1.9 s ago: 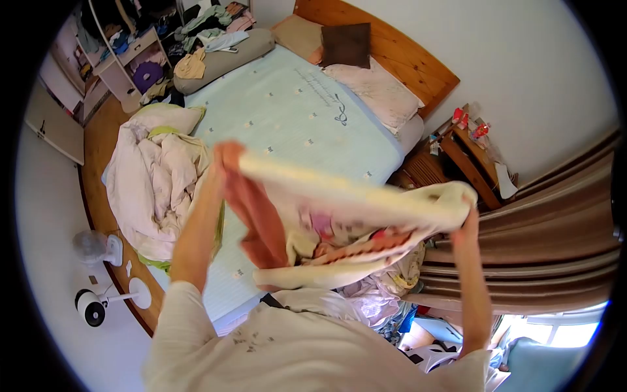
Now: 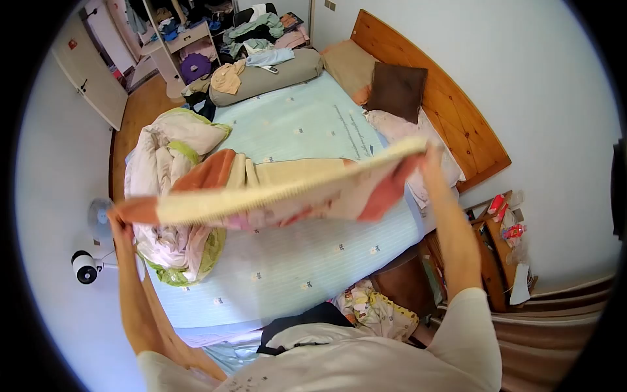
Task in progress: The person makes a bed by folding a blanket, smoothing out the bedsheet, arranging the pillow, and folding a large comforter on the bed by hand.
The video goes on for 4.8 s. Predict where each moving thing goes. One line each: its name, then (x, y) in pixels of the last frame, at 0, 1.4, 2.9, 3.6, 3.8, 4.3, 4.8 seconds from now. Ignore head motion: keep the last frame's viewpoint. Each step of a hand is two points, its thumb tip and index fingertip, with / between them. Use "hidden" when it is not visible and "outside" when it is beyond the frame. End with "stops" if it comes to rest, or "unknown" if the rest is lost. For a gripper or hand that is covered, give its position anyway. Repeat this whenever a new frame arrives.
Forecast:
cream and orange cartoon blanket: (289, 191) (308, 228) (335, 219) (338, 205) (333, 202) (327, 203) (309, 204)
left hand: (111, 213)/(116, 210) (219, 330)/(214, 326) (343, 293)/(343, 293) (312, 225)/(315, 230) (307, 217)/(310, 223) (312, 209)/(313, 213) (317, 243)/(316, 239)
right hand: (427, 141)/(428, 138) (440, 261)/(439, 261) (418, 268)/(414, 272) (420, 213)/(418, 214) (410, 197)/(407, 198) (398, 198)/(400, 194) (354, 227)/(352, 221)

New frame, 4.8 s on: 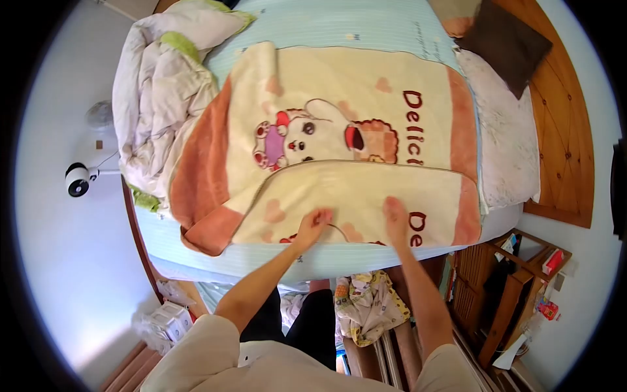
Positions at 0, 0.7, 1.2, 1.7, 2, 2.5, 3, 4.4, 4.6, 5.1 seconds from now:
cream and orange cartoon blanket: (333, 152) (282, 158) (244, 163) (256, 165) (245, 162) (244, 155) (280, 153) (266, 153) (266, 155) (255, 160)
green and white comforter: (162, 103) (162, 103) (158, 128) (131, 113) (153, 101) stops
left hand: (325, 218)/(326, 211) (189, 233)/(188, 236) (172, 198)/(181, 195) (56, 141)/(61, 134) (174, 223)/(180, 221) (151, 227)/(157, 223) (175, 185)/(176, 186) (202, 140)/(201, 134) (214, 142)/(208, 133) (211, 140)/(205, 133)
right hand: (389, 209)/(389, 200) (243, 199)/(247, 202) (245, 238)/(245, 233) (248, 240)/(250, 234) (242, 239)/(242, 234) (225, 214)/(222, 216) (234, 155)/(239, 154) (230, 112)/(231, 95) (224, 95)/(224, 70) (226, 112)/(223, 99)

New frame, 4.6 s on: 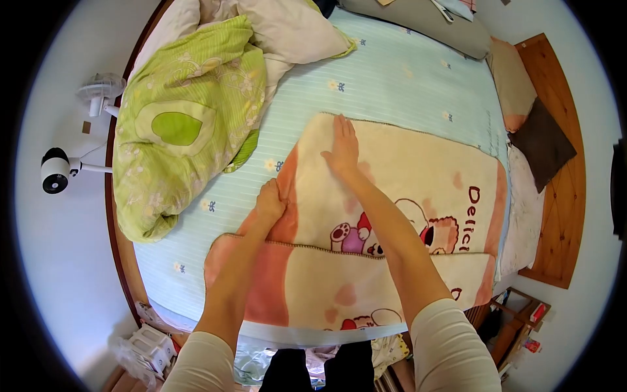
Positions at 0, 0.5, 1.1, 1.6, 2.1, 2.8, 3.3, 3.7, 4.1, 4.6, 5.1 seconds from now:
cream and orange cartoon blanket: (362, 235) (361, 246) (377, 279) (352, 277) (339, 289) (350, 285) (409, 284) (423, 274) (432, 271) (451, 287) (418, 281)
left hand: (287, 201)/(278, 186) (285, 198)/(278, 188) (311, 195)/(317, 190) (191, 145)/(200, 129) (196, 275)/(201, 268) (223, 310)/(226, 305) (366, 317)/(375, 306) (422, 292)/(429, 270) (419, 280)/(425, 268) (431, 319)/(442, 309) (409, 322)/(416, 313)
right hand: (325, 150)/(338, 118) (345, 186)/(341, 165) (382, 269)/(379, 256) (373, 186)/(378, 177) (336, 310)/(330, 304) (317, 332)/(311, 323) (453, 268)/(459, 258) (494, 221)/(501, 218) (509, 216)/(508, 210) (513, 285)/(509, 283) (491, 290)/(490, 290)

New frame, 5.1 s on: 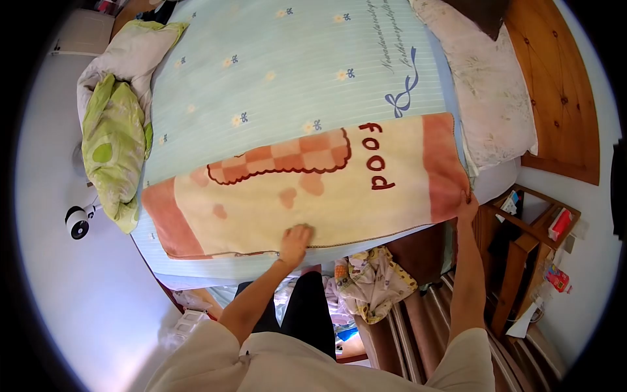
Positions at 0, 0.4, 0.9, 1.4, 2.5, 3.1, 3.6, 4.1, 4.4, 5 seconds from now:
cream and orange cartoon blanket: (309, 191) (306, 189) (301, 196) (247, 207) (216, 211) (212, 214) (197, 229) (265, 208) (271, 206) (275, 204)
left hand: (306, 242)/(312, 231) (287, 254)/(294, 240) (370, 185)/(367, 169) (240, 189)/(261, 184) (213, 220)/(210, 207) (154, 225)/(159, 221) (154, 254)/(140, 227) (317, 220)/(293, 182) (305, 217)/(302, 188) (268, 215)/(264, 187)
right hand: (464, 190)/(464, 191) (450, 189)/(460, 187) (431, 205)/(441, 187) (281, 241)/(283, 224) (236, 206)/(230, 185) (215, 225)/(208, 206) (169, 277)/(167, 252) (323, 247)/(331, 219) (327, 236)/(335, 212) (312, 228)/(313, 201)

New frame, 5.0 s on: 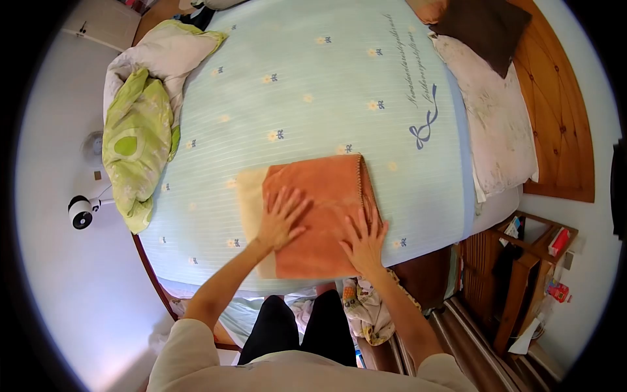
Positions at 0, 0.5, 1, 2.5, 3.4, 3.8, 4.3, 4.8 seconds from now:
cream and orange cartoon blanket: (309, 218) (307, 220) (212, 262) (161, 263) stops
light blue flower-print bedsheet: (304, 127) (304, 127) (304, 127) (304, 127) (305, 175) (307, 169) (304, 171) (305, 176)
left hand: (304, 226)/(304, 199) (261, 231)/(256, 219) (189, 287)/(190, 278) (127, 206)/(122, 203) (209, 259)/(209, 251) (260, 280)/(262, 285) (246, 280)/(250, 284) (240, 281)/(247, 286)
right hand: (344, 241)/(349, 216) (349, 234)/(369, 215) (222, 276)/(226, 250) (289, 319)/(293, 316) (323, 276)/(319, 278) (330, 275)/(335, 275) (324, 283)/(320, 281) (302, 286)/(306, 285)

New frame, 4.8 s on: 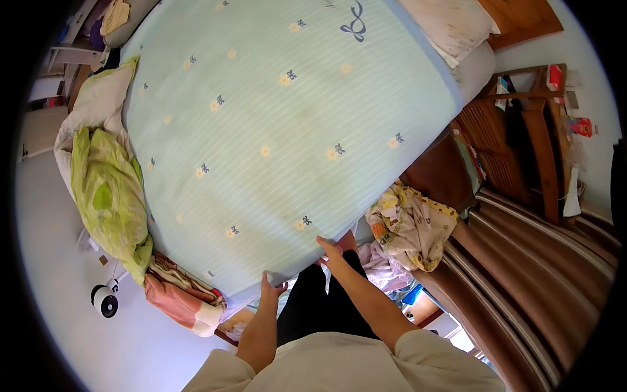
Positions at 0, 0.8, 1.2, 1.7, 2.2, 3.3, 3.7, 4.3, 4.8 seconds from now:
light blue flower-print bedsheet: (269, 132) (265, 87) (259, 101) (270, 70) (286, 68) (305, 41) (310, 9) (320, 5) (319, 11)
pale pink floral pillow: (453, 22) (453, 22) (453, 22) (453, 22) (453, 22) (453, 22) outside outside outside
left hand: (261, 271)/(271, 273) (235, 275)/(236, 274) (234, 281)/(236, 281) (245, 275)/(247, 272) (268, 266)/(269, 261) (354, 230)/(340, 226) (417, 20)/(406, 17) (387, 20)/(391, 21) outside
right hand: (319, 238)/(325, 237) (468, 92)/(463, 92) (483, 120)/(484, 119) (476, 93)/(471, 91) (479, 119)/(474, 126) (507, 94)/(508, 99) (466, 30)/(470, 44) (474, 36)/(465, 35) (458, 49)/(458, 41)

